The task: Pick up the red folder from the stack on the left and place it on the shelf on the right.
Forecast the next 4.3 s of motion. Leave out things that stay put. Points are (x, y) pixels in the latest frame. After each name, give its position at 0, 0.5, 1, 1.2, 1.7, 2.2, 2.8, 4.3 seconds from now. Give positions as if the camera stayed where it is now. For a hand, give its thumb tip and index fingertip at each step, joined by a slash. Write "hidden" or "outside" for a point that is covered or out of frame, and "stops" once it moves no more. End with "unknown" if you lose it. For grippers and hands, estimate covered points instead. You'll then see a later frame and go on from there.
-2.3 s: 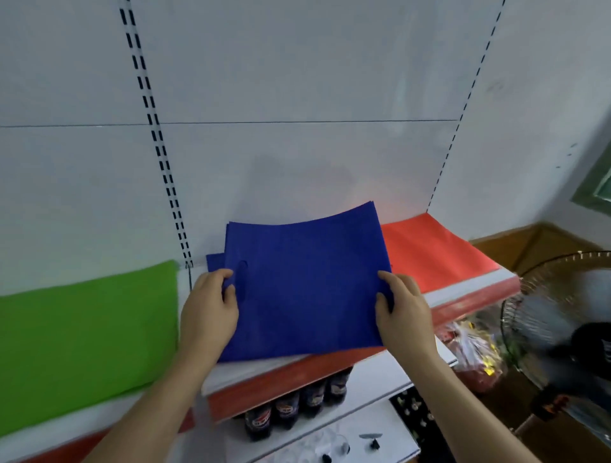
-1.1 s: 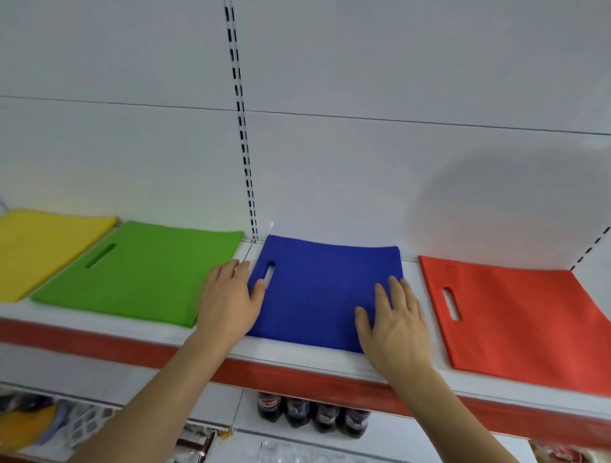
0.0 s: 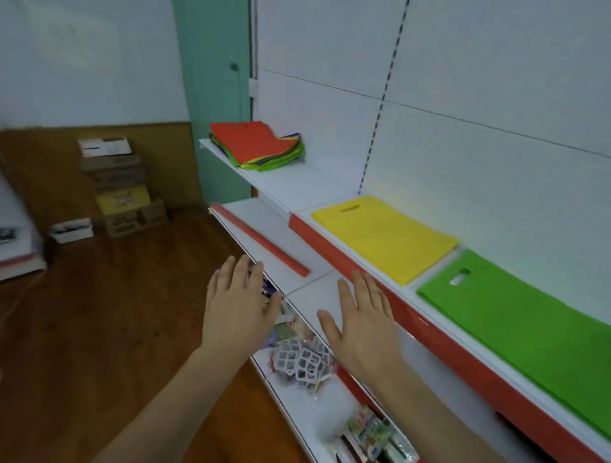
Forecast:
red fabric folder bags: (250, 140) (250, 140) (250, 140) (250, 140) (250, 140) (252, 143) (254, 145) (261, 121)
left hand: (278, 293)/(259, 267) (213, 212)/(198, 195) (191, 171)/(182, 159) (192, 155)/(186, 146) (222, 135)/(221, 129) (232, 143)/(236, 136) (235, 134)/(243, 129) (246, 116)/(251, 115)
right hand: (324, 310)/(344, 286) (253, 214)/(268, 205) (218, 175)/(236, 171) (217, 162)/(234, 159) (240, 148)/(257, 149) (247, 152)/(266, 157) (264, 160)/(277, 167) (262, 149)/(270, 136)

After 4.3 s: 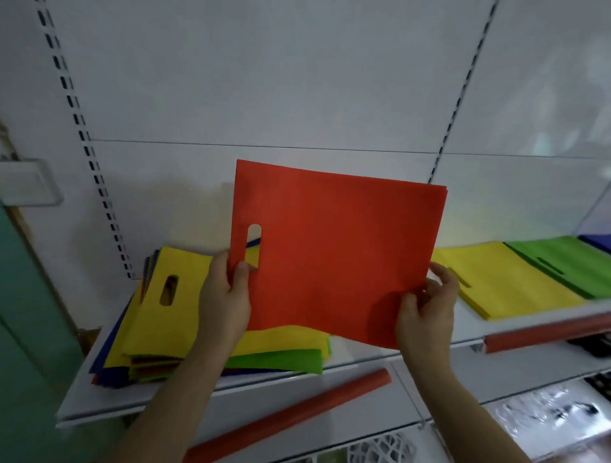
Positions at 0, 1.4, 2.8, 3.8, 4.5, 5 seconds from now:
red fabric folder bags: (334, 253) outside outside outside outside outside
left hand: (241, 261)/(247, 252) outside outside outside outside outside
right hand: (412, 297)/(430, 270) outside outside outside outside outside

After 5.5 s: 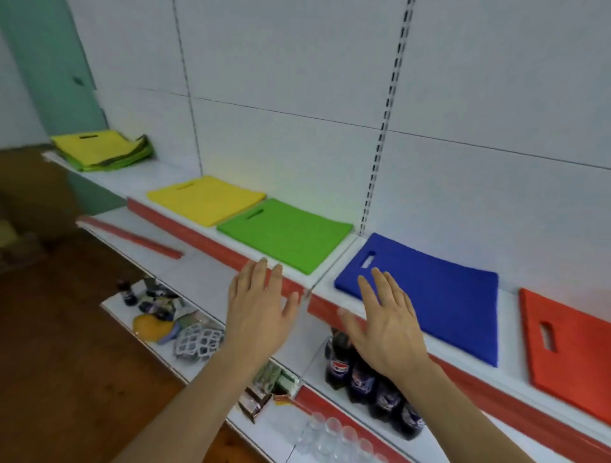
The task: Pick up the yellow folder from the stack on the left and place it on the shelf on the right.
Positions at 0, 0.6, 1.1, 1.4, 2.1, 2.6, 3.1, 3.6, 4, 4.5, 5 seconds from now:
yellow fabric folder bags: (97, 146) (97, 146) (97, 146) (97, 146) (97, 146) (97, 146) (103, 151) (99, 148) (99, 150) (93, 121) (88, 120)
left hand: (293, 294)/(276, 271) (88, 265)/(63, 249) (25, 223)/(1, 212) (2, 198)/outside (37, 157)/(32, 151) (67, 147)/(67, 142) (79, 157)/(86, 150) (75, 141)/(85, 144) (78, 145)/(81, 145) (76, 128)/(78, 126) (81, 122)/(87, 123)
right hand: (344, 311)/(364, 285) (134, 258)/(156, 236) (70, 220)/(89, 204) (36, 189)/(66, 179) (71, 162)/(93, 159) (93, 156)/(114, 157) (99, 160)/(119, 165) (109, 161)/(124, 168) (120, 170)/(123, 173) (108, 145)/(113, 143) (97, 149)/(99, 139)

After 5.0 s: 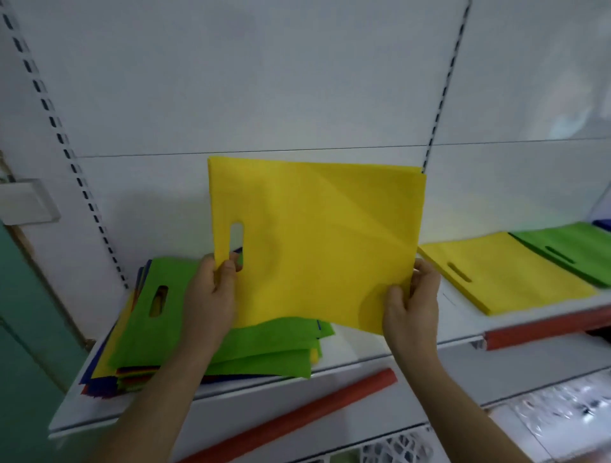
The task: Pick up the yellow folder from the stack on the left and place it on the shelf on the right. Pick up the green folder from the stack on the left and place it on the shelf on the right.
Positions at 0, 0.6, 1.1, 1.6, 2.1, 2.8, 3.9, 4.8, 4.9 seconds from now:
yellow fabric folder bags: (317, 244) (531, 326) (606, 335) (514, 274) (475, 279) (471, 277) (448, 260) stops
green fabric folder bags: (177, 315) (177, 315) (177, 315) (177, 315) (177, 315) (177, 315) (177, 315) (240, 300) (239, 301)
left hand: (227, 262)/(236, 257) (424, 303)/(418, 280) (518, 321)/(520, 303) (474, 286)/(462, 269) (465, 290)/(445, 284) (467, 286)/(451, 287) (309, 385)/(265, 375) (193, 336)/(156, 324) (196, 339)/(174, 325)
right hand: (398, 289)/(407, 267) outside outside outside (545, 289)/(548, 282) (539, 283)/(534, 277) (386, 359)/(378, 329) (276, 319)/(285, 309) (278, 319)/(287, 308)

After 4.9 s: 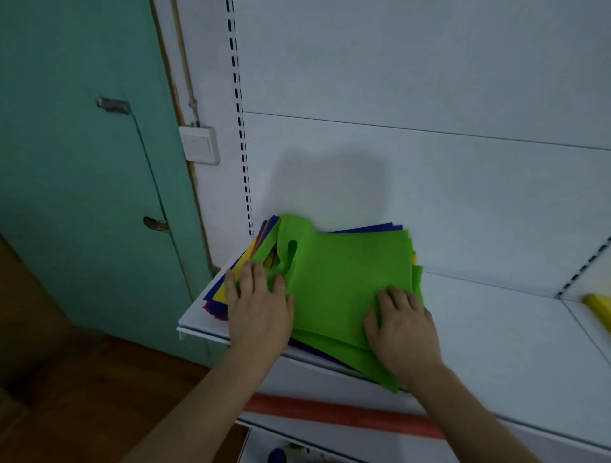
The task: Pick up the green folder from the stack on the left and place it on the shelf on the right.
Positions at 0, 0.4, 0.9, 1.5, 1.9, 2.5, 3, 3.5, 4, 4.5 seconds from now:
green fabric folder bags: (339, 282) (355, 286) (349, 285) (353, 272) (361, 263) (371, 243) (473, 275) outside outside outside
left hand: (291, 301)/(275, 281) (302, 309)/(309, 272) (303, 265)/(290, 251) (281, 271)/(292, 246) (285, 267)/(295, 237) (284, 263)/(296, 245) (359, 272)/(369, 252) outside outside outside
right hand: (371, 315)/(383, 307) (372, 315)/(386, 306) (391, 311)/(418, 306) (430, 304)/(424, 306) (438, 297)/(443, 303) (445, 306)/(446, 298) (586, 372)/outside outside unknown

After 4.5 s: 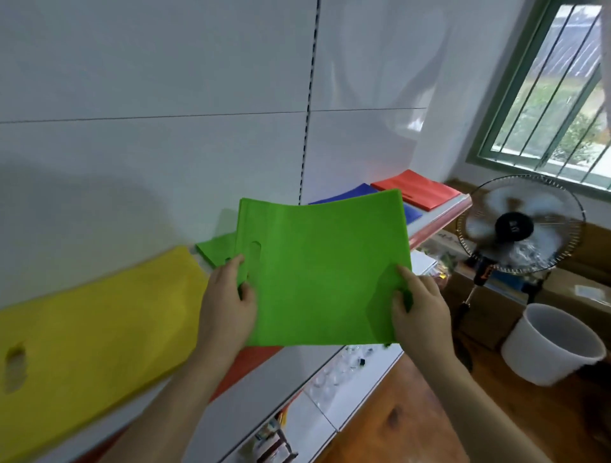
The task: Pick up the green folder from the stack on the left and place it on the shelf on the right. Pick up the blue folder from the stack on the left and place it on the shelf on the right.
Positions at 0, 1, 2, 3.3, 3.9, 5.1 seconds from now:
green fabric folder bags: (323, 271) (291, 251) (300, 245) hidden hidden hidden
left hand: (243, 289)/(240, 261) (244, 281)/(228, 278) (216, 316)/(170, 322) unknown
right hand: (402, 298)/(399, 270) (321, 249)/(324, 242) (280, 286)/(273, 264) unknown

